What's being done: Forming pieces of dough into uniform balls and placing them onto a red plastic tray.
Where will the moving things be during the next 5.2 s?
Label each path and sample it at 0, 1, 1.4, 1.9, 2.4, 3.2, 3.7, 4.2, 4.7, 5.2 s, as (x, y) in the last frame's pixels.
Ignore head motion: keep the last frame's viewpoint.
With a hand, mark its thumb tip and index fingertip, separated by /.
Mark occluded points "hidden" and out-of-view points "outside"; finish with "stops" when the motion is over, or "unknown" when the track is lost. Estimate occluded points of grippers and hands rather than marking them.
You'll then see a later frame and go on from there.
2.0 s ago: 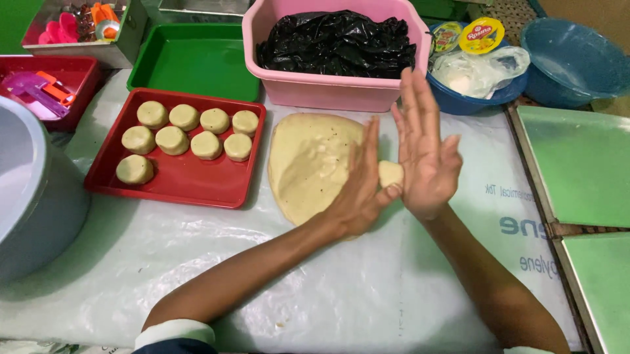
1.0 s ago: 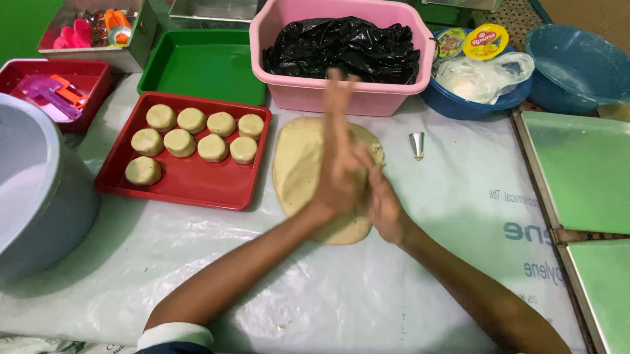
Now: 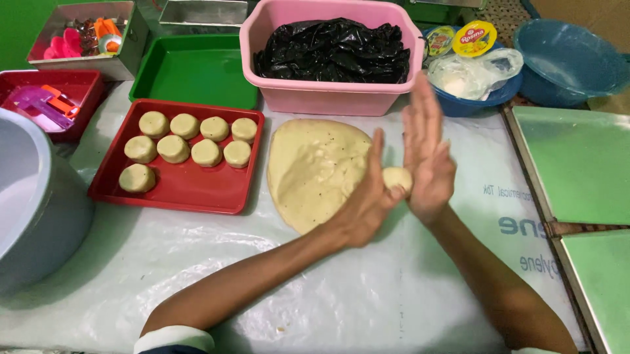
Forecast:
round dough ball: (397, 180) hidden hidden (383, 182) (340, 155) (347, 156) (353, 166) (354, 167) (348, 160) (350, 169)
left hand: (404, 185)/(376, 124) (352, 154)/(334, 75) (426, 243)/(411, 142) (387, 175)/(378, 142) (356, 157)/(342, 118) (359, 163)/(347, 121) (359, 161)/(356, 128) (364, 173)/(361, 128) (359, 159)/(358, 129) (364, 169)/(360, 128)
right hand: (433, 151)/(423, 117) (391, 170)/(349, 146) (441, 133)/(398, 97) (454, 148)/(410, 82) (340, 181)/(337, 133) (340, 174)/(345, 143) (338, 178)/(342, 153) (338, 178)/(344, 154) (337, 177)/(341, 146) (332, 180)/(339, 153)

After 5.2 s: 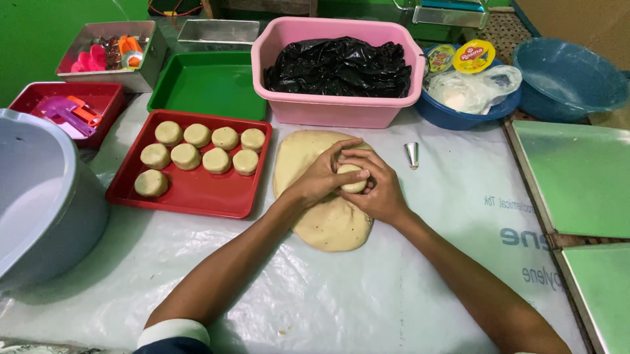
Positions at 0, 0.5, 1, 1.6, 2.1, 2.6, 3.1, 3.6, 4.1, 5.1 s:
right hand: (335, 188)/(341, 162) (337, 189)/(341, 163) (341, 188)/(344, 160) (338, 188)/(343, 155) (337, 191)/(339, 156) (342, 189)/(346, 154) (333, 192)/(340, 160) (339, 190)/(345, 162) (344, 182)/(351, 150) (343, 185)/(347, 151)

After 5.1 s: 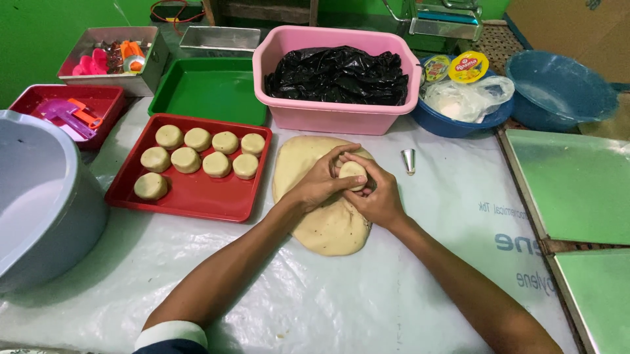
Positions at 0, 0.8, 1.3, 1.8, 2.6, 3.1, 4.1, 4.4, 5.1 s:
round dough ball: (352, 175) (351, 171) (349, 178) (349, 172) (349, 174) (358, 176) (351, 163) (350, 160) (363, 162)
left hand: (364, 180)/(360, 145) (366, 180)/(363, 143) (362, 171)/(359, 143) (364, 185)/(359, 147) (363, 168)/(360, 145) (364, 180)/(359, 144) (366, 178)/(352, 142) (366, 180)/(358, 139) (366, 162)/(369, 157)
right hand: (342, 189)/(346, 156) (341, 187)/(347, 155) (335, 191)/(340, 163) (342, 189)/(346, 163) (339, 192)/(344, 158) (342, 189)/(349, 161) (356, 177)/(359, 152) (349, 183)/(356, 145) (359, 171)/(367, 145)

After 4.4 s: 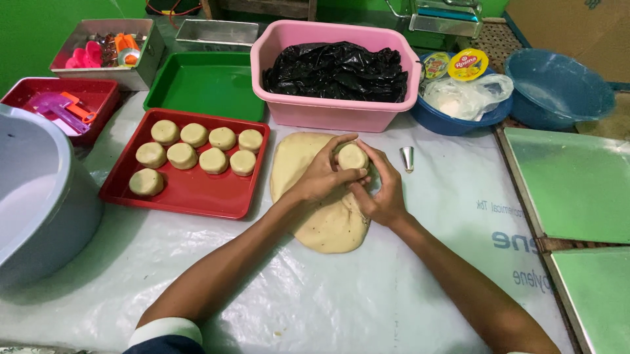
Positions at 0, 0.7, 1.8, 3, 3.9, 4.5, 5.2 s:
round dough ball: (351, 157) (365, 159) (364, 170) (371, 176) (362, 155) (240, 179) (147, 201)
left hand: (367, 177)/(359, 136) (368, 160)/(370, 154) (373, 177)/(361, 152) (377, 183)/(360, 143) (338, 151)/(331, 137) (331, 185)/(327, 166) (326, 186)/(322, 161)
right hand: (350, 181)/(358, 142) (360, 168)/(369, 142) (353, 175)/(357, 157) (348, 178)/(359, 156) (355, 162)/(366, 134) (235, 207)/(219, 166) (150, 216)/(135, 193)

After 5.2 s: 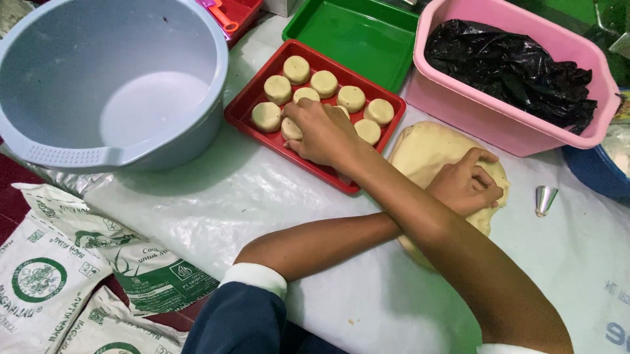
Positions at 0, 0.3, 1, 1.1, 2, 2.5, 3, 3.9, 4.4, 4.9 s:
round dough ball: (292, 128) (302, 128) (349, 131) stops
left hand: (495, 195)/(493, 165) (500, 199)/(499, 169) (506, 155)/(512, 156) (508, 155)/(514, 156) (530, 184)/(535, 168) (530, 181)/(539, 170) (566, 183)/(560, 176) (558, 181)/(540, 183) (546, 184)/(532, 182) (543, 187)/(535, 182)
right hand: (294, 144)/(289, 116) (304, 141)/(304, 113) (488, 266)/(499, 229) (488, 262)/(496, 225) (514, 184)/(527, 185) (517, 185)/(538, 181) (526, 204)/(547, 193) (527, 201)/(540, 190) (544, 211)/(538, 192) (530, 224)/(539, 203)

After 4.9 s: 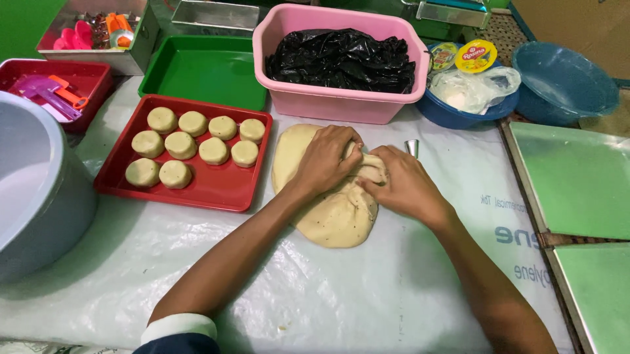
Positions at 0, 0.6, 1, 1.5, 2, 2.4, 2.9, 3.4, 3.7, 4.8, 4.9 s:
ragged piece of dough: (372, 168) (373, 173) (373, 179) (389, 174) (397, 165) (428, 149) (413, 151) (399, 169) (399, 177) (342, 159) (342, 159)
left hand: (360, 149)/(356, 147) (361, 155)/(358, 150) (359, 155)/(358, 151) (358, 180)/(375, 154) (381, 189)/(366, 183) (382, 183)/(375, 175) (383, 185)/(378, 174) (359, 178)/(377, 148) (368, 162)/(376, 141) (374, 149)/(361, 170) (371, 146)/(358, 172)
right hand: (367, 181)/(369, 161) (374, 179)/(368, 174) (383, 184)/(371, 184) (390, 185)/(383, 177) (394, 178)/(389, 166) (422, 157)/(422, 142) (420, 115)/(396, 131) (392, 135)/(379, 133) (393, 130)/(394, 164) (370, 165)/(373, 123) (372, 165)/(371, 130)

